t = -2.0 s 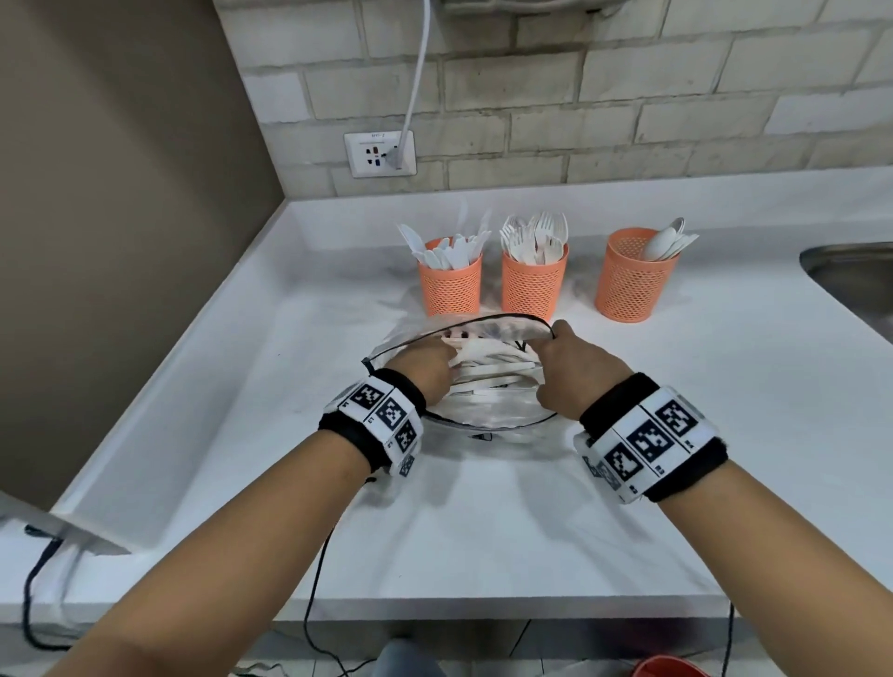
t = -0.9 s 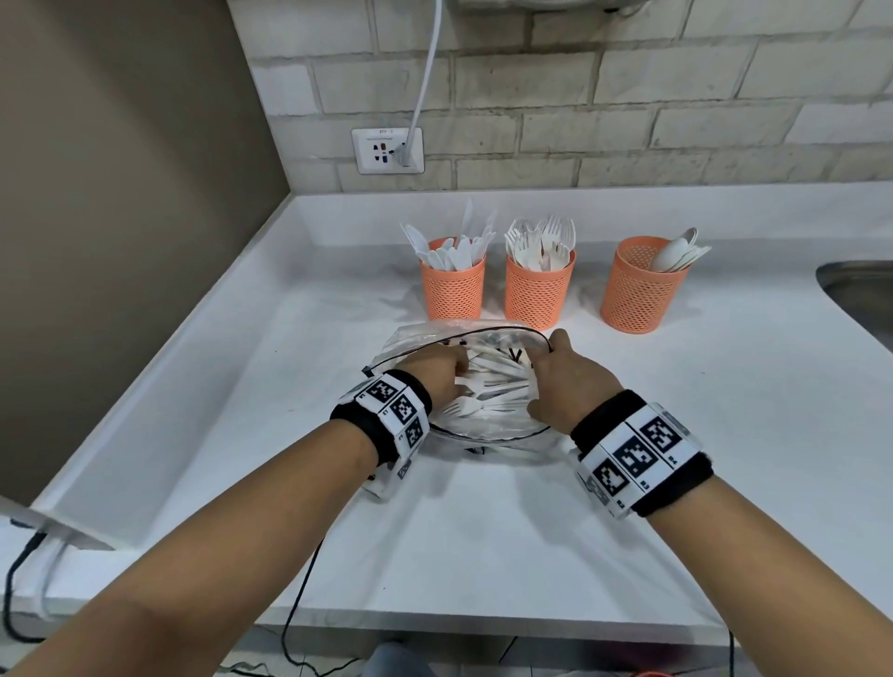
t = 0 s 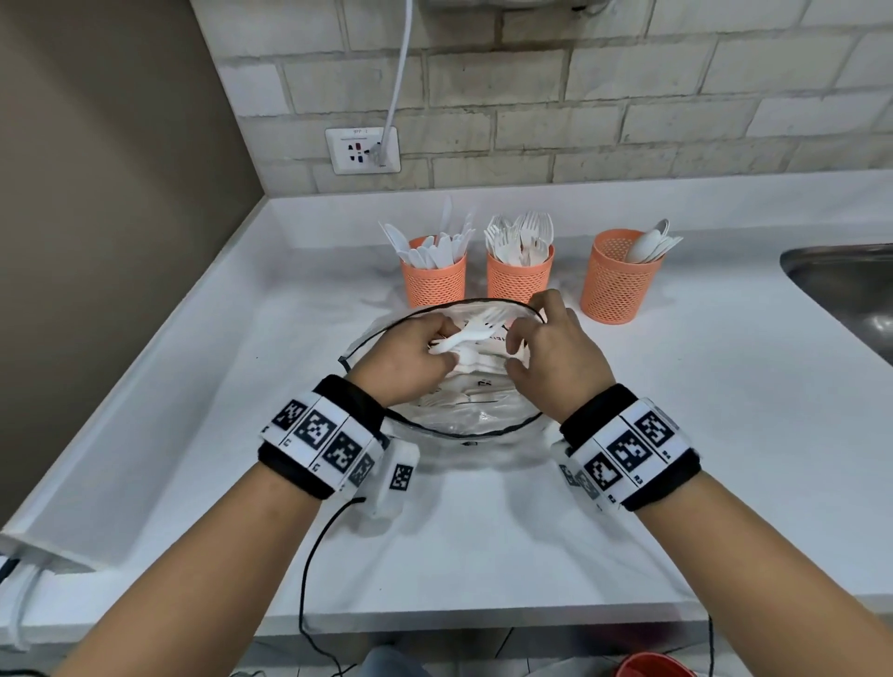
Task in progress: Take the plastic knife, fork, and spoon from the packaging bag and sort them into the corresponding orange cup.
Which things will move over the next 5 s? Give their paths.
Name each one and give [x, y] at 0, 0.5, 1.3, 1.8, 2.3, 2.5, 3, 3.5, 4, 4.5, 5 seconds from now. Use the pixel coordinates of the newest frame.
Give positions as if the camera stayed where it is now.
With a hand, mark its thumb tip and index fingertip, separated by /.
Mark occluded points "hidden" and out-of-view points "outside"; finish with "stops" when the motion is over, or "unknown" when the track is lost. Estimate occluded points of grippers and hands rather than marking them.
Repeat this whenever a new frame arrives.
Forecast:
bunch of white plastic forks: [470, 332] [472, 325] [495, 323] [448, 358] [456, 371] [464, 356] [454, 294] [446, 282] [460, 345] [462, 326] [463, 330]
left hand: [455, 353]/[463, 346] [469, 333]/[474, 341] [489, 351]/[485, 334] [433, 368]/[423, 351] [438, 381]/[415, 365] [441, 375]/[442, 362] [460, 330]/[461, 330] [456, 309]/[452, 328] [429, 367]/[429, 354] [439, 346]/[444, 329] [450, 364]/[457, 355]
right hand: [509, 357]/[507, 344] [469, 360]/[475, 338] [474, 340]/[475, 319] [534, 365]/[492, 306] [532, 364]/[494, 306] [531, 358]/[482, 323] [500, 363]/[493, 368] [514, 365]/[498, 328] [514, 366]/[500, 328] [530, 357]/[497, 320] [491, 353]/[491, 340]

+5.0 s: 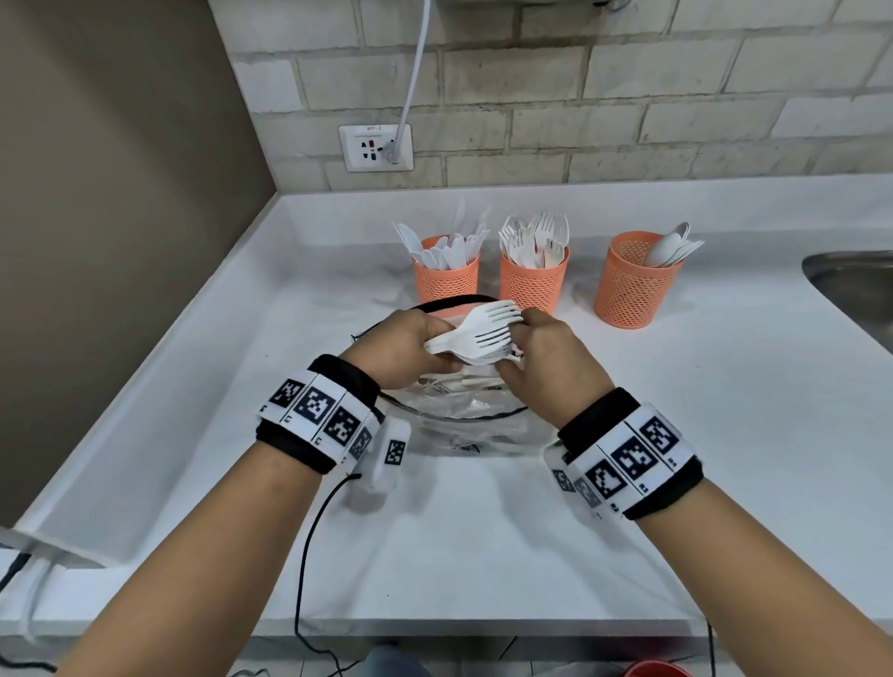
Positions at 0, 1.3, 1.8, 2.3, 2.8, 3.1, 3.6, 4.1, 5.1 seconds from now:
bunch of white plastic forks: [476, 334] [467, 272] [499, 294] [488, 314] [483, 301] [490, 290] [502, 286] [470, 272] [498, 264]
left hand: [462, 368]/[470, 360] [490, 280]/[523, 288] [489, 340]/[486, 352] [435, 369]/[443, 347] [434, 366]/[435, 350] [415, 349]/[428, 344] [451, 325]/[463, 322] [440, 255]/[440, 274] [442, 272]/[454, 271]
right hand: [504, 358]/[505, 345] [488, 319]/[479, 296] [508, 334]/[525, 325] [508, 346]/[521, 330] [497, 335]/[505, 330] [505, 326]/[516, 323] [517, 320]/[530, 309] [475, 325]/[482, 312] [499, 313]/[500, 299]

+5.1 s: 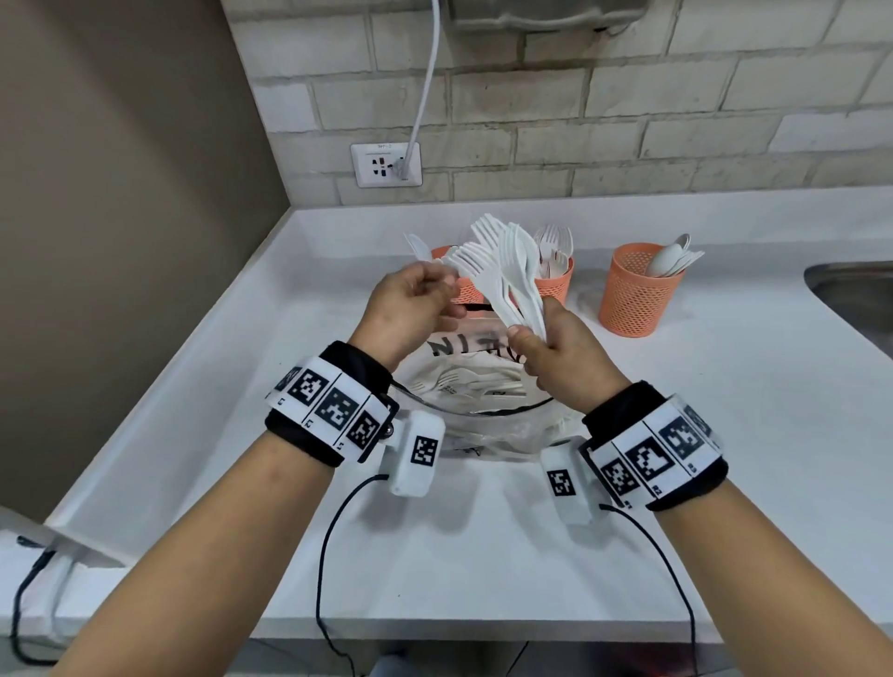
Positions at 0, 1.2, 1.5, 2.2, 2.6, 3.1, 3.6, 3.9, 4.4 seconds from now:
bunch of white plastic forks: [505, 274] [533, 278] [531, 280] [510, 290] [512, 284] [510, 293] [512, 289] [509, 292] [540, 284]
left hand: [451, 282]/[463, 280] [468, 374]/[445, 351] [474, 367]/[447, 340] [433, 345]/[439, 330] [462, 341]/[483, 336] [479, 323]/[483, 311] [485, 311]/[482, 300] [457, 257]/[460, 247] [450, 310]/[458, 322]
right hand: [506, 320]/[507, 307] [528, 326]/[534, 320] [527, 330]/[533, 323] [504, 340]/[518, 310] [508, 330]/[516, 314] [505, 335]/[510, 324] [508, 335]/[512, 313] [513, 344]/[512, 318] [537, 335]/[545, 309]

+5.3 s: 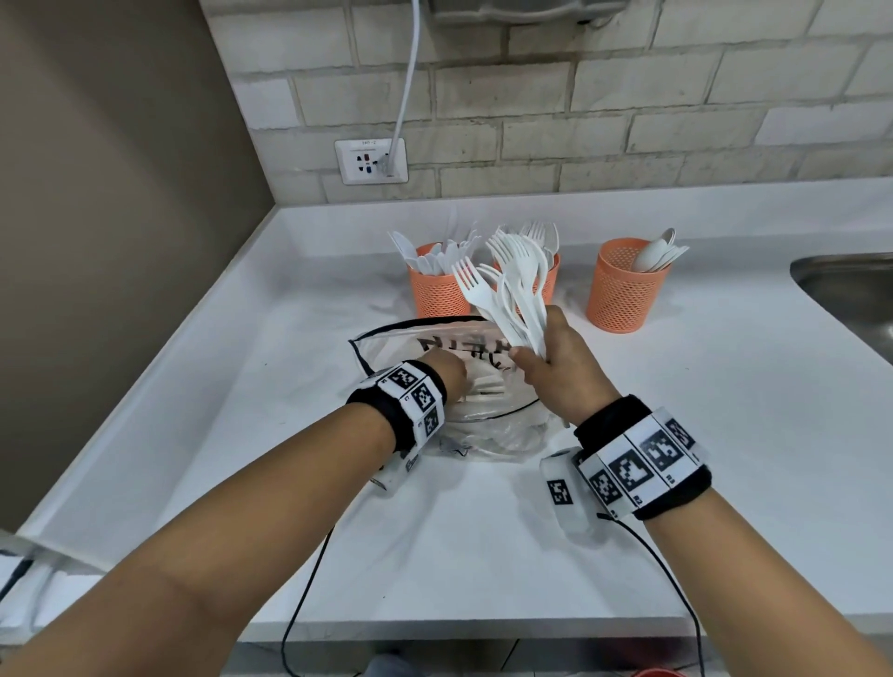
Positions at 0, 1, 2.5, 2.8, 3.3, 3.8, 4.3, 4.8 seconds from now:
bunch of white plastic forks: [511, 290] [501, 291] [527, 131] [520, 177] [520, 191] [519, 222] [525, 248] [524, 253]
left hand: [463, 370]/[453, 374] [459, 258]/[445, 260] [558, 144]/[555, 108] [546, 185]/[539, 159] [514, 179]/[514, 137] [521, 191]/[530, 174] [535, 228]/[537, 211] [520, 223]/[524, 214]
right hand: [509, 340]/[520, 314] [496, 343]/[506, 312] [522, 185]/[516, 144] [515, 222]/[510, 194] [517, 227]/[513, 198] [519, 248]/[507, 227] [542, 225]/[531, 206] [548, 225]/[538, 223]

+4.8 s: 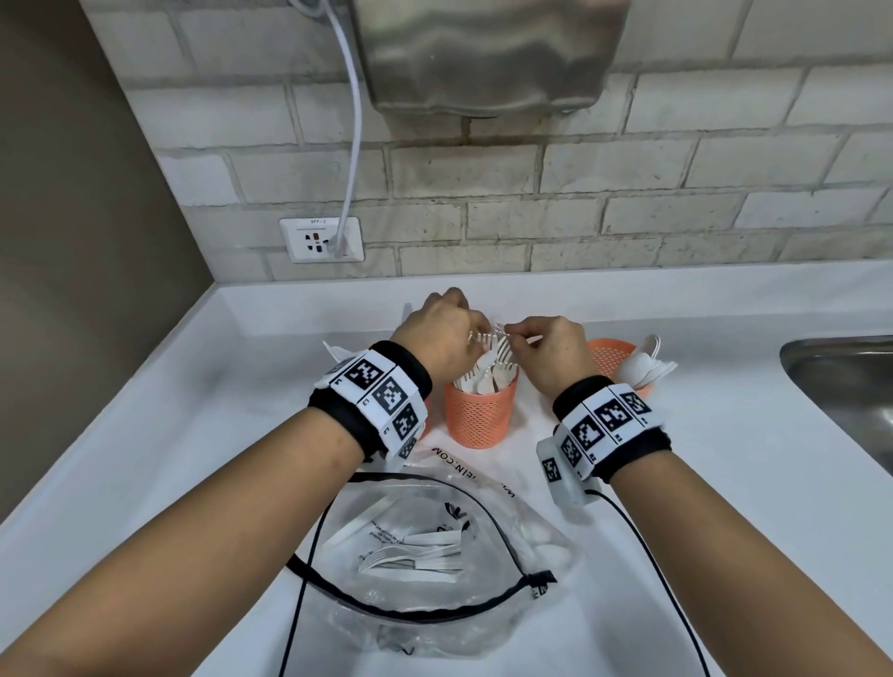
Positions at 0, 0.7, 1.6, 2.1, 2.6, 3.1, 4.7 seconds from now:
clear plastic bag with black zipper: [426, 553] [426, 553] [414, 540] [413, 555] [431, 561] [428, 543] [437, 519]
bunch of white plastic forks: [490, 359] [482, 362] [477, 372] stops
left hand: [482, 334]/[488, 319] [486, 359]/[493, 332] [413, 552]/[432, 466] [402, 664]/outside [392, 663]/[416, 622] [387, 574]/[393, 534] [455, 330]/[456, 309]
right hand: [515, 333]/[505, 327] [496, 382]/[489, 383] [444, 627]/[417, 581] [500, 559]/[462, 550] [514, 562]/[532, 547] [511, 583]/[470, 532] [527, 529]/[490, 489]

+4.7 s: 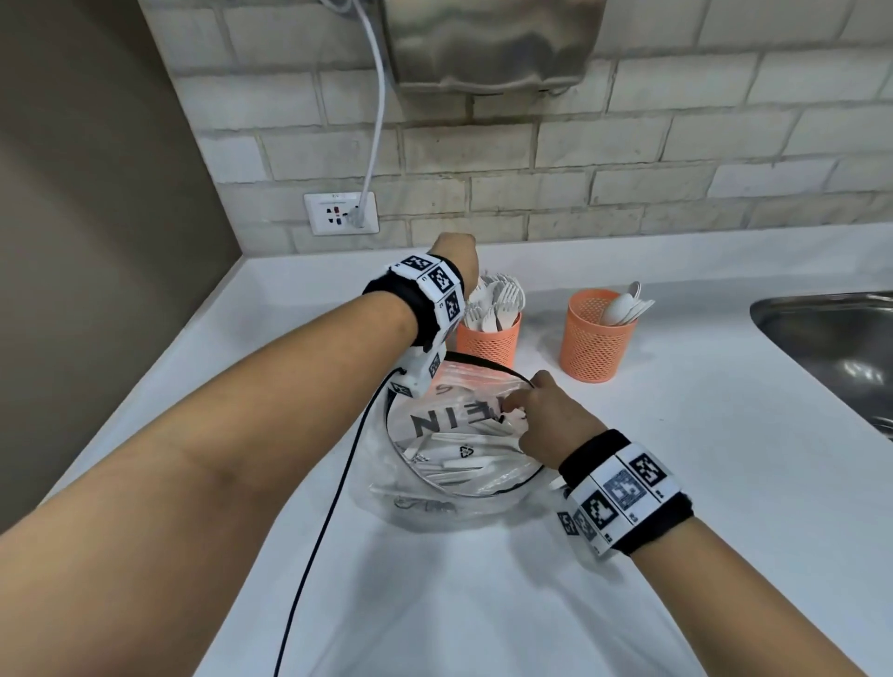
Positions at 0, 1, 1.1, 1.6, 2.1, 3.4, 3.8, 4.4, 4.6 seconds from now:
clear plastic bag with black zipper: [453, 441] [471, 435] [474, 439] [471, 444] [478, 439] [462, 447] [470, 457] [471, 472] [472, 476]
left hand: [468, 273]/[467, 258] [466, 420]/[473, 391] [466, 422]/[470, 396] [469, 436]/[471, 410] [466, 399]/[471, 405] [493, 282]/[476, 272] [497, 441]/[494, 441] [464, 514]/[468, 435] [488, 503]/[504, 458]
right hand: [532, 433]/[500, 407] [525, 432]/[499, 375] [522, 433]/[499, 377] [521, 437]/[497, 385] [529, 433]/[509, 377] [536, 436]/[504, 384] [535, 460]/[516, 409] [530, 514]/[516, 436] [534, 509]/[517, 436]

